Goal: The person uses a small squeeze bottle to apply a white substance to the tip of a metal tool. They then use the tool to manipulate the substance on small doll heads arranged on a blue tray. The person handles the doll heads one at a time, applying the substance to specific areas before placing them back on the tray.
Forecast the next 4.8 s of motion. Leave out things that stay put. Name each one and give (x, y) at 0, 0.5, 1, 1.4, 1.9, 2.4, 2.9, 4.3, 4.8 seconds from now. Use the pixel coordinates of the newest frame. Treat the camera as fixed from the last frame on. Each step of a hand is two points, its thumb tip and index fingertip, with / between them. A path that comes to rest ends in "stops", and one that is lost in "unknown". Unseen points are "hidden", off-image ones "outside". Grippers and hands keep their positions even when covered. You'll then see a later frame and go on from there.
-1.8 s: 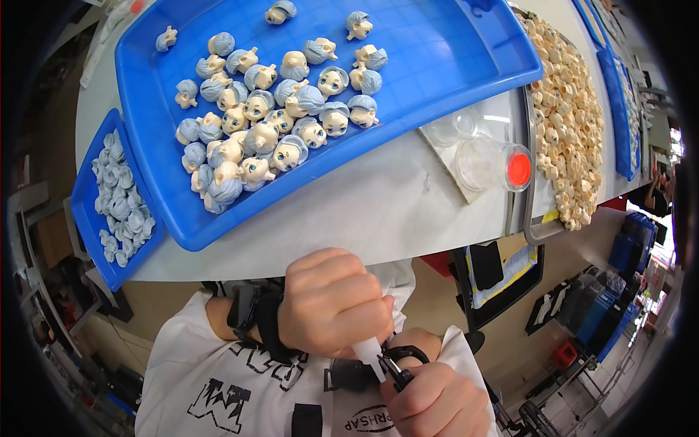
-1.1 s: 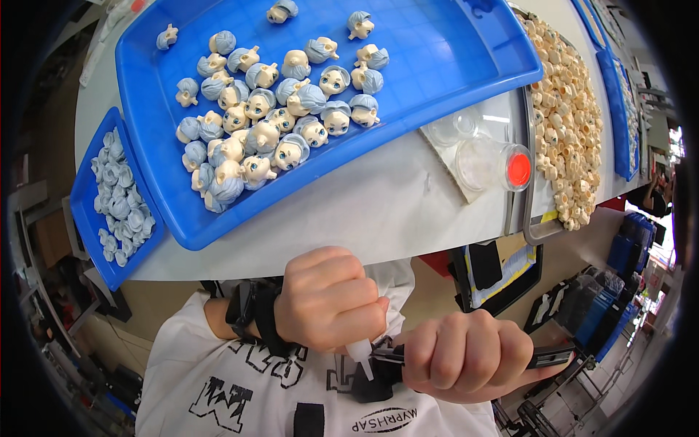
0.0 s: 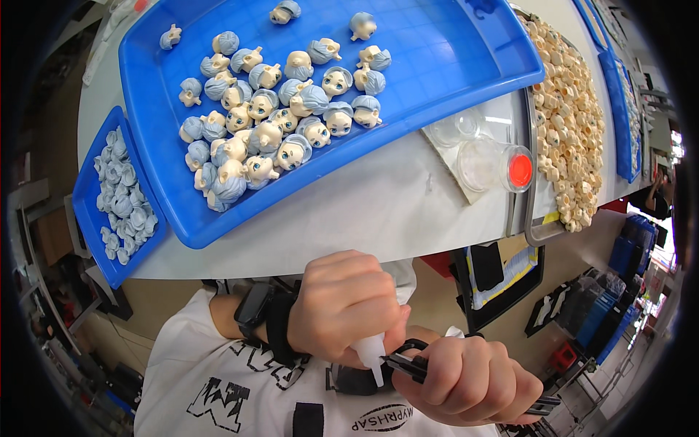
small white squeeze bottle: (369, 346) (369, 343) (369, 341) (369, 338) (369, 333) (370, 327) (365, 323) (339, 324) (272, 329)
black utility knife: (467, 386) (443, 393) (432, 394) (427, 394) (424, 389) (423, 382) (421, 377) (459, 345) (345, 194)
left hand: (397, 310)/(378, 319) (402, 317)/(383, 328) (400, 323)/(381, 332) (411, 330)/(386, 334) (406, 325)/(386, 330) (410, 327)/(387, 328) (409, 328)/(381, 326) (383, 315)/(358, 316) (329, 331)/(308, 320)
right hand: (512, 426)/(484, 406) outside/(465, 434) outside/(451, 430) outside/(441, 435) outside/(439, 433) outside/(439, 428) (437, 436)/(435, 427) (403, 421)/(408, 409) (369, 237)/(364, 221)

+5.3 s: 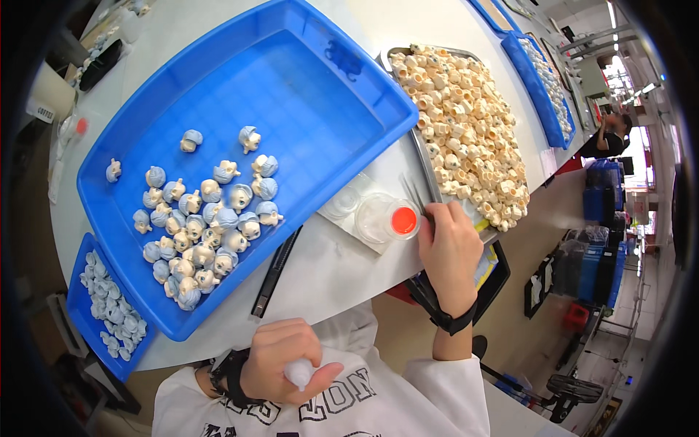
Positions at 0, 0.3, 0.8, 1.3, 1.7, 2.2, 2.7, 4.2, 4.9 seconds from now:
small white squeeze bottle: (299, 371) (308, 371) (316, 388) (327, 384) (321, 387) (315, 389) (318, 392) (318, 382) (321, 382)
metal tweezers: (424, 214) (458, 270) (402, 393) (380, 399) (369, 397) (359, 399) (368, 403) hidden (365, 396)
left hand: (337, 368)/(313, 366) (348, 363)/(317, 360) (349, 367)/(319, 369) (330, 362)/(313, 368) (323, 374)/(312, 377) (322, 386)/(317, 380) (323, 385)/(319, 379) (321, 371)/(312, 366) (324, 366)/(313, 373)
right hand: (423, 222)/(433, 212) (467, 249)/(475, 244) (409, 390)/(407, 381) (426, 396)/(389, 385) (411, 398)/(369, 385) (394, 396)/(361, 387) (411, 396)/(373, 390) unknown

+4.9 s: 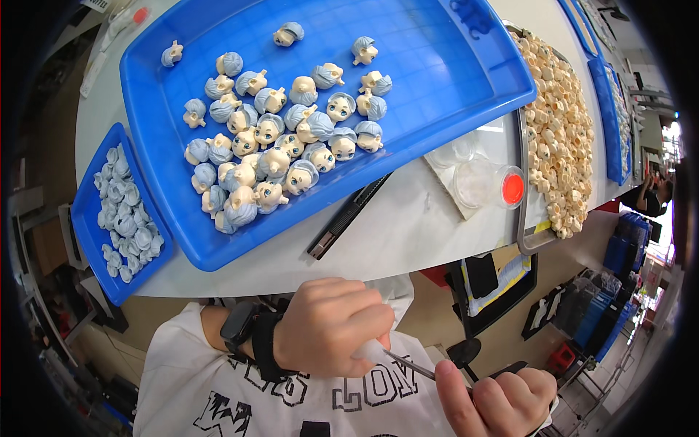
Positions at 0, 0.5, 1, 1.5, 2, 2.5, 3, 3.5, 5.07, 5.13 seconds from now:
small white squeeze bottle: (368, 351) (361, 371) (365, 364) (368, 357) (361, 377) (364, 371) (372, 360) (362, 367) (352, 365) (352, 365)
metal tweezers: (437, 377) (429, 387) (438, 386) (435, 379) (429, 391) (439, 389) (435, 378) (428, 382) (419, 383) (419, 383)
left hand: (374, 331)/(364, 339) (378, 353)/(366, 358) (381, 332)/(364, 342) (374, 338)/(362, 339) (385, 370)/(361, 367) (382, 343)/(363, 347) (362, 355)/(367, 349) (366, 370)/(361, 360) (366, 341)/(354, 349) (368, 342)/(354, 349)
right hand: (474, 381)/(447, 361) (461, 379)/(439, 371) (472, 377)/(449, 371) (467, 376)/(444, 363) (459, 384)/(438, 376) (471, 379)/(450, 374) (464, 375)/(443, 362) (461, 378)/(432, 369) (454, 377)/(423, 366) (452, 377)/(421, 367)

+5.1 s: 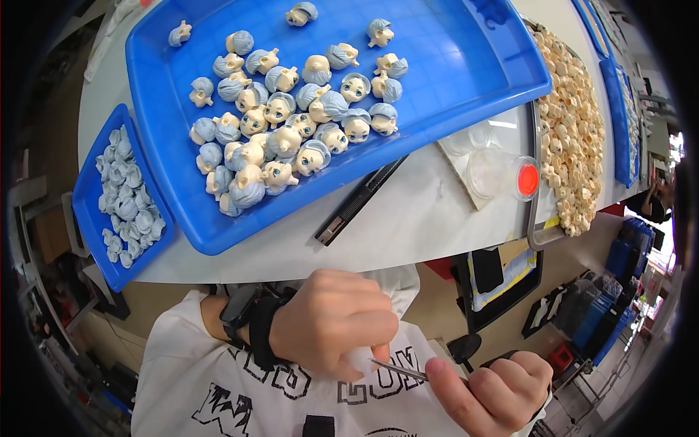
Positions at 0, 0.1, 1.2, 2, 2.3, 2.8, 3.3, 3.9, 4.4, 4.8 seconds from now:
small white squeeze bottle: (358, 357) (358, 358) (410, 312) (398, 270) (396, 268) (398, 276) (390, 271) (384, 271) (384, 269) (389, 269)
metal tweezers: (428, 378) (428, 378) (470, 357) (457, 330) (450, 321) (452, 326) (449, 329) (448, 310) (450, 316) (459, 328)
left hand: (373, 332)/(361, 340) (375, 333)/(361, 341) (426, 291)/(413, 291) (389, 273)/(404, 228) (385, 269)/(401, 226) (388, 267)/(404, 230) (389, 270)/(402, 230) (380, 267)/(397, 231) (382, 266)/(396, 230) (387, 266)/(402, 230)
right hand: (463, 373)/(434, 360) (461, 372)/(432, 361) (494, 364)/(462, 326) (482, 356)/(451, 315) (477, 361)/(447, 312) (467, 348)/(446, 316) (474, 356)/(445, 318) (464, 319)/(440, 301) (476, 334)/(444, 307) (476, 339)/(472, 321)

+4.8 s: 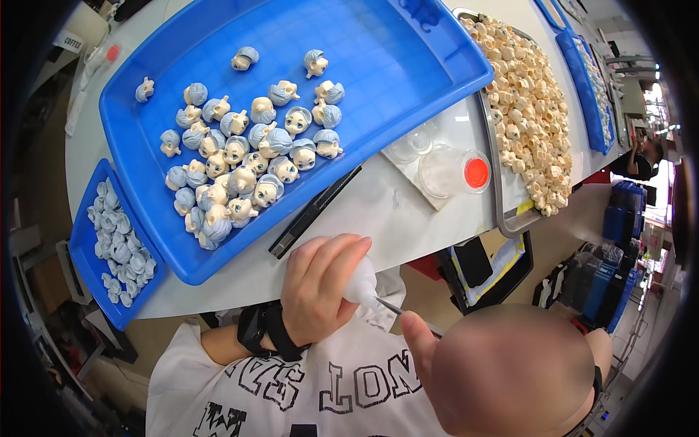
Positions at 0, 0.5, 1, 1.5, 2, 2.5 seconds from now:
small white squeeze bottle: (359, 280) (356, 280) (354, 285) (345, 278) (329, 274) (308, 226)
metal tweezers: (423, 326) (415, 325) (416, 318) (497, 246) hidden hidden
left hand: (359, 277)/(363, 242) (356, 277)/(359, 243) (354, 280)/(359, 246) (351, 276)/(350, 244) (328, 268)/(335, 237) (300, 232)/(313, 188)
right hand: (443, 334)/(434, 317) (438, 351)/(426, 327) (445, 329)/(411, 312) (493, 268)/(502, 237) (339, 314)/(366, 262) (320, 242)/(324, 198)

